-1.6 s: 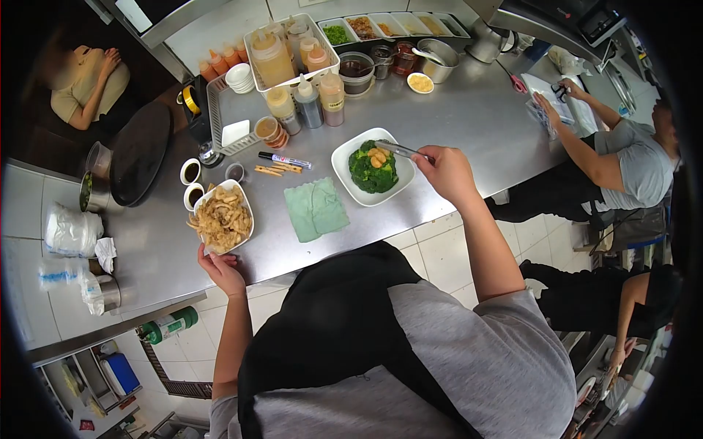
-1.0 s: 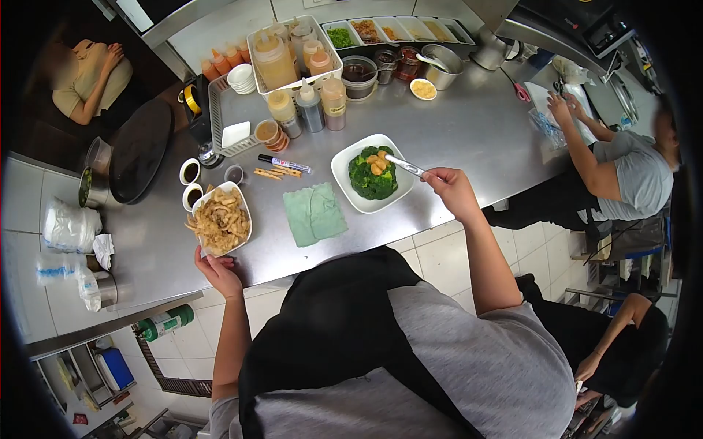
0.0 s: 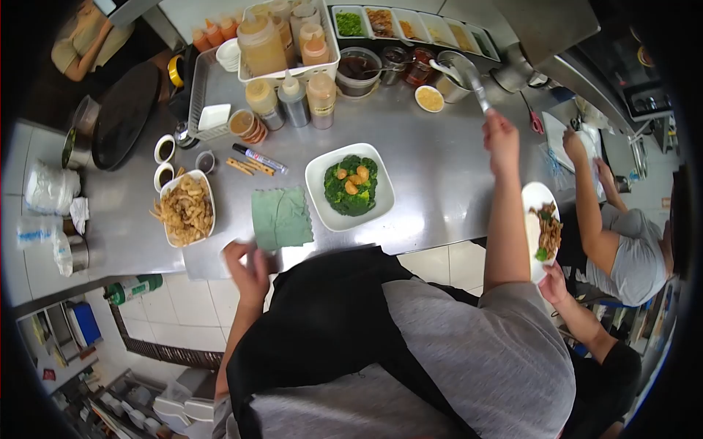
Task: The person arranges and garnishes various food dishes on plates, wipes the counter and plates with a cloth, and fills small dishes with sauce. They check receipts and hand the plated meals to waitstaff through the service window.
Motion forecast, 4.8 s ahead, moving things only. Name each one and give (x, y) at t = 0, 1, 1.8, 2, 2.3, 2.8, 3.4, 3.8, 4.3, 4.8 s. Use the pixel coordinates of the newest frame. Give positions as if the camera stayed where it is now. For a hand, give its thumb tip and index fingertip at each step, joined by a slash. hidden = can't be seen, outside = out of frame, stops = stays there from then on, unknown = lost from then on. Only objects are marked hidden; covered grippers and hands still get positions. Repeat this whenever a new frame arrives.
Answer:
green cloth: (281, 217) (369, 262) (384, 124) (348, 150) (394, 142) (410, 206) (407, 216) (403, 216) (413, 215) (399, 204)
square white bowl of broccoli: (349, 187) (349, 187) (351, 189) (351, 188) (351, 188) (351, 191) (351, 194) (351, 200) stops
left hand: (260, 251)/(243, 242) (325, 249)/(331, 238) (319, 162)/(321, 149) (323, 161)/(325, 149) (322, 164)/(322, 153) (315, 179)/(311, 167) (344, 156)/(350, 147) (333, 168)/(338, 156) (328, 165)/(329, 148) (362, 167)/(362, 161)
right hand: (486, 110)/(477, 118) (408, 272)/(405, 263) (350, 160)/(336, 160) (369, 155)/(351, 158) (403, 174)/(386, 174) (414, 207)/(403, 194) (395, 185)/(380, 177) (401, 200)/(393, 197) (398, 230)/(411, 227) (398, 177)/(404, 173)

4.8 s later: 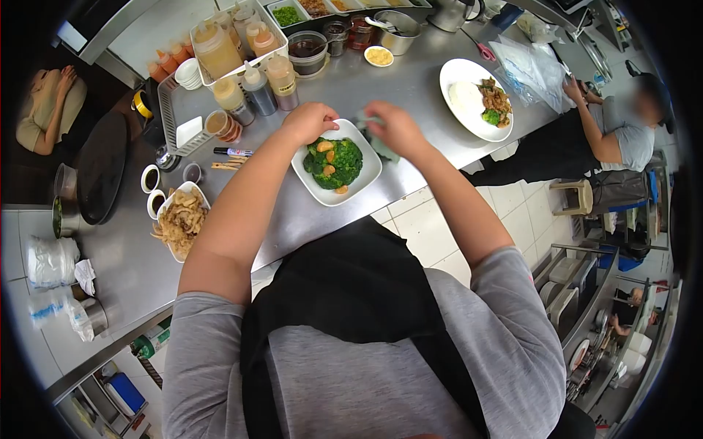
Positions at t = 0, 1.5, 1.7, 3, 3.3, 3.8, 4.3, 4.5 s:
green cloth: (379, 142) (381, 149) (412, 181) (420, 167) stops
square white bowl of broccoli: (336, 162) (340, 163) (346, 156) (345, 151) (335, 160) (323, 167) stops
squeeze bottle of brown sauce with yellowish top: (281, 81) (281, 81) (281, 81) (281, 81) (281, 78) (373, 136) (376, 166) (360, 120)
left hand: (336, 128)/(335, 123) (320, 132)/(314, 128) (309, 147)/(305, 145) (305, 149)/(296, 136) (303, 174)/(302, 165) (290, 197)/(286, 177) (290, 200)/(285, 179) (287, 203)/(281, 182)
right hand: (371, 123)/(375, 118) (389, 171)/(383, 173) (420, 166)/(404, 166) (450, 124)/(447, 111) (290, 88)/(296, 56) (361, 151)/(362, 120) (365, 190)/(374, 163) (353, 146)/(353, 119)

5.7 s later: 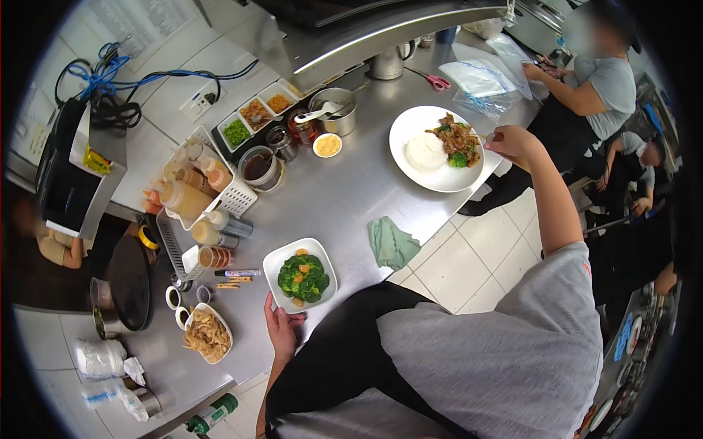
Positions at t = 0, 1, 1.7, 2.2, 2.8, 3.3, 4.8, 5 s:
round white plate of rice and stir-fry: (436, 148) (437, 149) (436, 174) (359, 277) (242, 421) (207, 431) (176, 370) (177, 364)
left hand: (279, 308)/(272, 293) (282, 309)/(274, 295) (277, 303)/(270, 290) (270, 359)/(260, 335) outside/(236, 433) outside/(212, 438) (166, 391)/(175, 380) (172, 388)/(178, 380)
right hand: (486, 149)/(493, 139) (458, 182)/(470, 186) (468, 213)/(481, 189) (427, 329)/(429, 277) (279, 429)/(262, 403) (397, 304)/(413, 300) (329, 374)/(337, 363) (324, 349)/(323, 343)

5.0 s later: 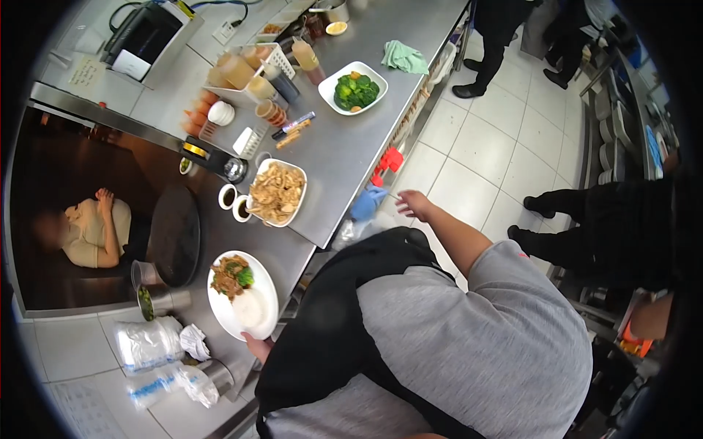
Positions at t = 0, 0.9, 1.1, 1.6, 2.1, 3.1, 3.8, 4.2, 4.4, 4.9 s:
round white plate of rice and stir-fry: (243, 295) (240, 299) (243, 295) (247, 292) (234, 301) (215, 306) stops
wooden clothespin: hidden (410, 127) (414, 123) (309, 252) (204, 264) stops
left hand: (240, 333)/(248, 323) (255, 331)/(272, 326) (258, 326)/(276, 327) (236, 333)/(245, 331) (228, 338)/(234, 334) (233, 337)/(238, 332) (232, 332)/(235, 327) stops
right hand: (400, 194)/(396, 194) (409, 116)/(411, 124) (423, 118)/(426, 123) (307, 249)/(305, 246) (275, 269)/(281, 259) (306, 182)/(307, 187) stops

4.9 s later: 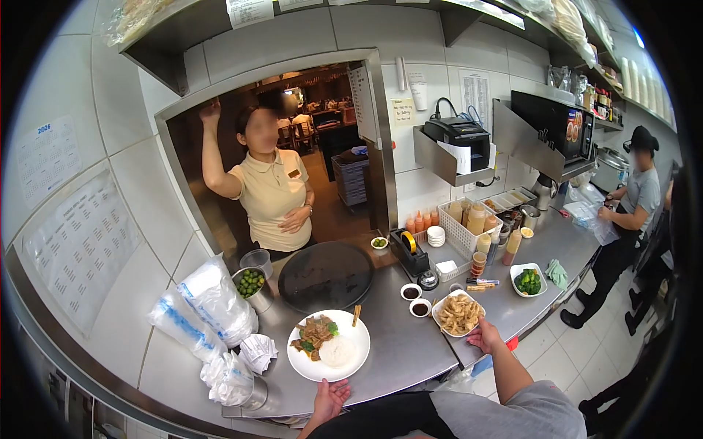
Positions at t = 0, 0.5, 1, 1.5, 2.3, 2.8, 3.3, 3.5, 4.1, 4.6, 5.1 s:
square white bowl of fried food: (458, 314) (458, 314) (460, 313) (460, 313) (472, 308) stops
left hand: (324, 380)/(331, 376) (332, 380)/(348, 386) (328, 375)/(351, 381) (334, 375)/(351, 383) (303, 385)/(306, 392) (293, 382)/(292, 380) (265, 354)/(254, 349) (262, 351)/(250, 347) (259, 353)/(240, 349) (267, 358)/(253, 348) (269, 354)/(258, 347)
right hand: (482, 316)/(474, 322) (481, 315)/(474, 322) (479, 320)/(474, 326) (479, 321)/(473, 325) (486, 323)/(483, 331) (459, 346)/(458, 345) (440, 347)/(448, 351) stops

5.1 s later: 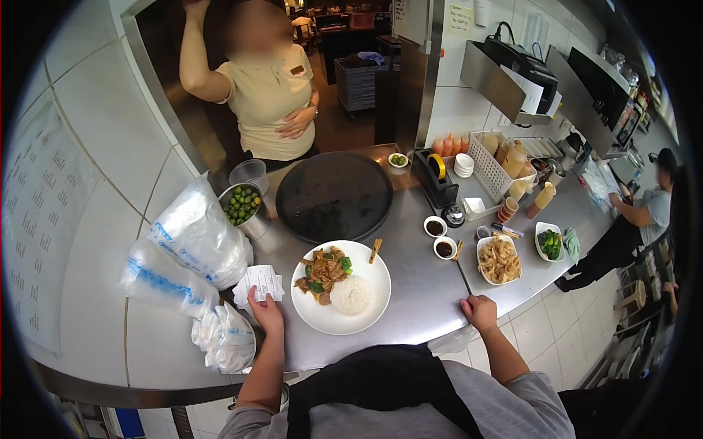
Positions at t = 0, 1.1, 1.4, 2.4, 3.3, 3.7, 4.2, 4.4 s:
stack of paper receipts on a spike: (259, 286) (262, 286) (273, 283) (273, 281) (275, 283) (275, 279) stops
left hand: (268, 296)/(254, 287) (274, 300)/(257, 283) (280, 300)/(270, 285) (280, 296)/(272, 284) (281, 297)/(269, 284) (279, 294)/(267, 282) (286, 290)/(268, 278) (286, 289)/(261, 280)

